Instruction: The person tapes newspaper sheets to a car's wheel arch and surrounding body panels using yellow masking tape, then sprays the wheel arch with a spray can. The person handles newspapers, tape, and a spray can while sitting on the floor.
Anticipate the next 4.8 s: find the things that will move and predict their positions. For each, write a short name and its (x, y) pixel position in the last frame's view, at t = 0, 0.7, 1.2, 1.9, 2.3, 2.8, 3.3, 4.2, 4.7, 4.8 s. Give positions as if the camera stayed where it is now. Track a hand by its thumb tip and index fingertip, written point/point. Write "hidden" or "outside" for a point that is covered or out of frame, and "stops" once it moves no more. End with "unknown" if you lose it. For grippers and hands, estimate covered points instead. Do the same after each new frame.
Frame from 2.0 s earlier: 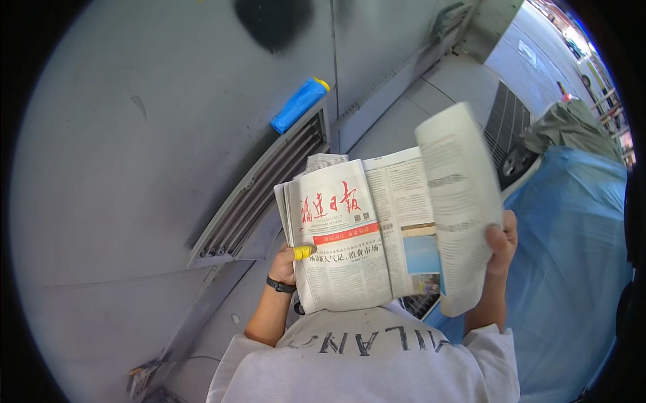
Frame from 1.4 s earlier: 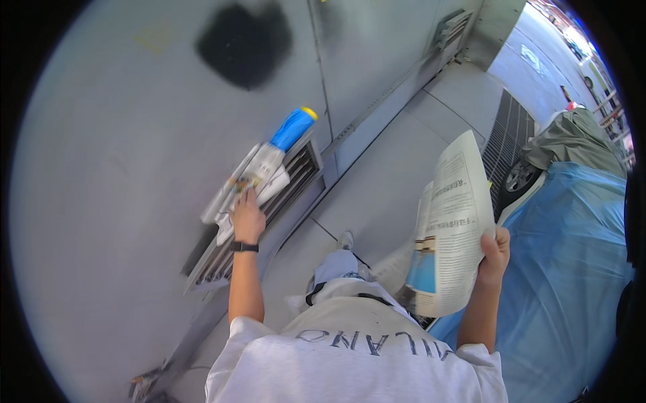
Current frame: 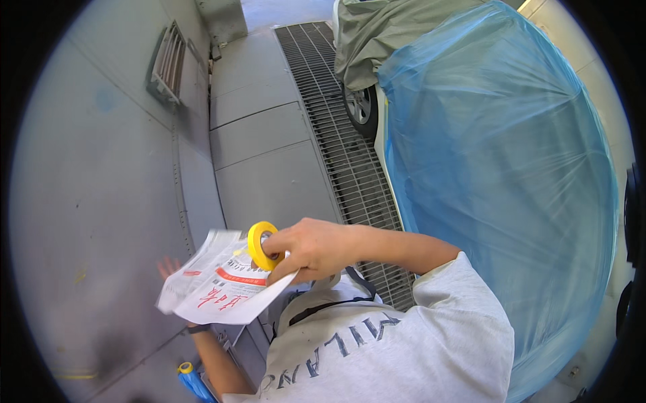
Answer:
newspaper sheet with colour photos: (224, 282) (237, 140) (169, 120) (67, 180) (29, 219) hidden hidden hidden hidden hidden
yellow masking tape roll: (263, 245) (241, 131) (164, 100) (144, 103) (72, 102) hidden hidden hidden hidden (37, 147)
left hand: (194, 278)/(186, 264) (213, 185)/(207, 164) (173, 165)/(158, 147) unknown
right hand: (290, 281)/(275, 277) (214, 164)/(226, 147) (155, 150)/(157, 133) (144, 121)/(142, 117) (79, 116)/(68, 118) unknown

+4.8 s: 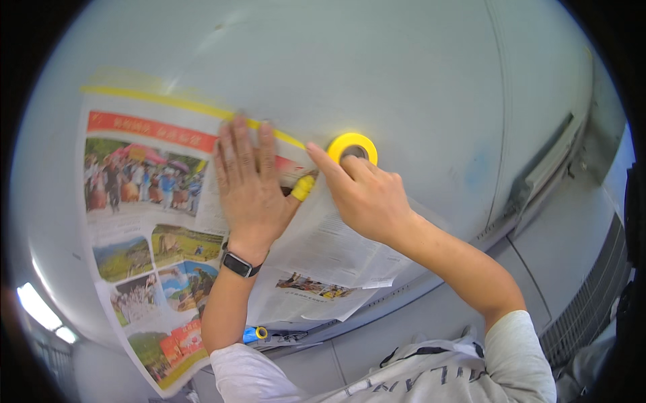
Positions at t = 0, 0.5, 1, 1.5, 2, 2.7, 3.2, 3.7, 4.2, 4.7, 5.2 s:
newspaper sheet with colour photos: (217, 227) (262, 244) (273, 238) (262, 240) (281, 252) (492, 333) (581, 349) hidden (589, 355) (583, 357) (538, 388)
yellow masking tape roll: (352, 153) (451, 223) (448, 219) (447, 217) (471, 269) (533, 340) hidden outside (541, 384) (529, 362) (502, 391)
left hand: (308, 175)/(263, 122) (389, 250)/(406, 221) (404, 244)/(426, 222) (409, 237)/(427, 210) (173, 122)/(156, 86) (478, 263)/(475, 253) (593, 340)/(595, 341) unknown
right hand: (344, 186)/(318, 153) (442, 231)/(446, 214) (438, 217)/(438, 215) (436, 215)/(436, 215) (458, 279)/(460, 275) (523, 340)/(525, 335) (561, 385)/(575, 387) (550, 395)/(552, 398) (547, 371)/(549, 373) (535, 354)/(536, 354) (516, 385)/(514, 387)

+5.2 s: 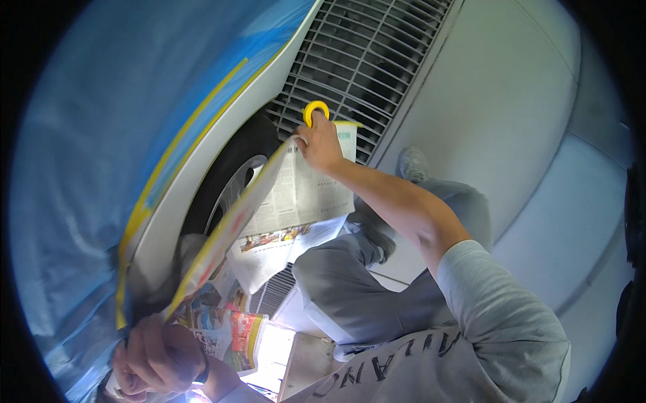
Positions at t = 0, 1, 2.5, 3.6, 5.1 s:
newspaper sheet with colour photos: (268, 227) (245, 251) (244, 225) (238, 247) (202, 258)
yellow masking tape roll: (316, 114) (310, 91) (291, 98) (296, 100) (254, 91)
left hand: (144, 317)/(143, 305) (158, 306)/(157, 284) (151, 274)/(128, 286) (134, 345)/outside (135, 325)/(129, 330)
right hand: (301, 141)/(298, 135) (283, 114)/(280, 101) (263, 103)/(268, 100) (249, 116)/(271, 98) (186, 160)/(206, 107)

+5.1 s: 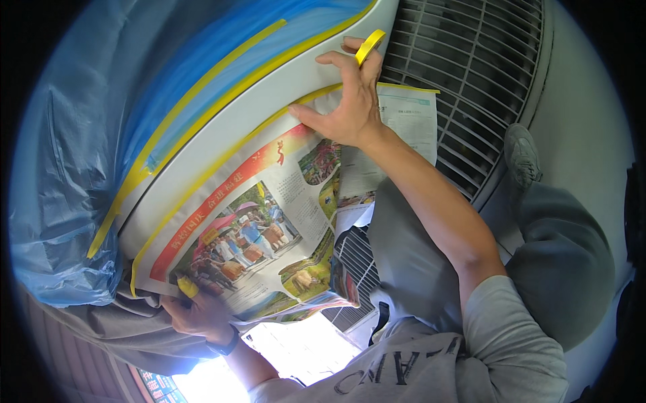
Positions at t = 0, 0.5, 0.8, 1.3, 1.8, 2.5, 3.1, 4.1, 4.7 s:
newspaper sheet with colour photos: (288, 217) (280, 217) (286, 220) (289, 228) (288, 231) (303, 196) (304, 191) (304, 222) (295, 214)
yellow masking tape roll: (369, 47) (318, 51) (287, 59) (241, 86) (189, 125) (356, 23) (420, 78) (386, 76) (380, 70)
left hand: (181, 274)/(172, 279) (196, 272)/(185, 274) (203, 268)/(196, 268) (214, 264)/(203, 261) (217, 262)/(203, 258) (312, 291)/(297, 280) (218, 350)/(210, 350) (388, 202)/(388, 178) (395, 220)/(389, 199)
right hand: (292, 111)/(320, 55) (254, 138)/(259, 82) (236, 153)/(227, 106) (211, 192)/(186, 149) (191, 231)/(153, 202) (283, 71)/(290, 46) (403, 103)/(401, 82) (384, 97)/(382, 92) (371, 91)/(370, 83)

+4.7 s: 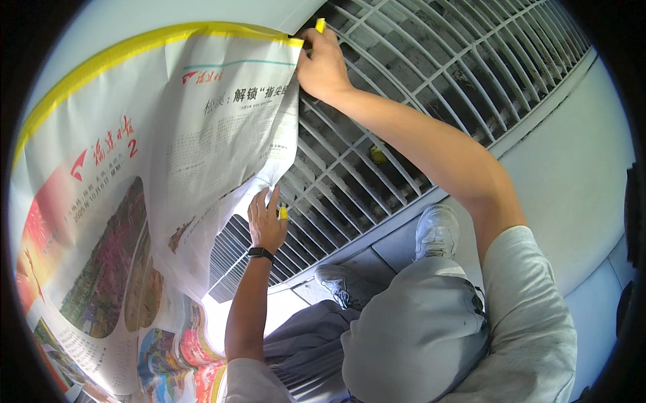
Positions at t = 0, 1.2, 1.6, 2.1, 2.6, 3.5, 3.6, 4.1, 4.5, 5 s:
newspaper sheet with colour photos: (156, 201) (150, 197) (148, 192) (138, 205) (138, 217) (234, 235) (234, 235) (167, 241) (153, 260) (132, 272)
yellow masking tape roll: (320, 27) (314, 38) (299, 78) hidden hidden hidden (354, 111) (88, 310) (81, 322) (62, 273)
left hand: (278, 215)/(275, 191) (244, 229)/(243, 228) (304, 152)/(281, 131) (292, 147)/(266, 125) (292, 159)/(273, 136) (304, 256)/(315, 232) (266, 355)/(271, 357) (133, 340)/(119, 325) (119, 387)/(113, 380) unknown
right hand: (294, 50)/(297, 39) (296, 45)/(307, 24) (274, 89)/(278, 73) (232, 70)/(226, 71) (228, 48)/(221, 48) (320, 100)/(322, 97) (361, 140)/(350, 135) (183, 351)/(124, 353) (186, 367)/(107, 357) (129, 336)/(103, 322)

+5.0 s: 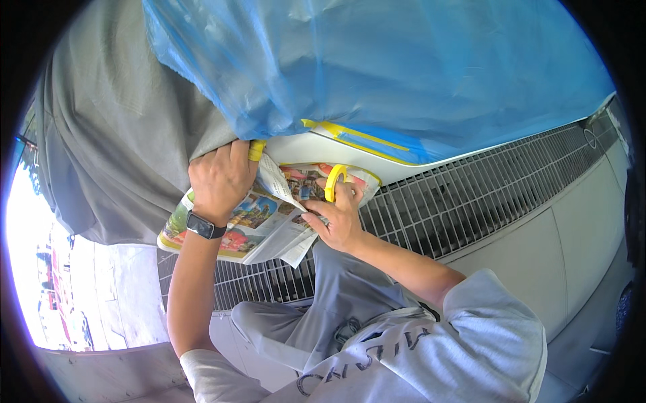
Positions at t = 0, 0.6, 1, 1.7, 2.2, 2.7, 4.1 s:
yellow masking tape roll: (336, 182) (347, 175) (334, 182) (307, 204) (298, 195) (277, 197) (306, 247)
left hand: (246, 146)/(243, 142) (267, 190)/(270, 159) (256, 183)/(261, 154) (257, 185)/(260, 162) (259, 195)/(264, 167) (245, 185)/(257, 172) (213, 209)/(195, 194)
right hand: (304, 218)/(308, 204) (312, 195)/(316, 189) (317, 202)/(304, 182) (306, 183)/(311, 167) (299, 221)/(309, 211) (271, 216)/(277, 198) (300, 271)/(285, 259)

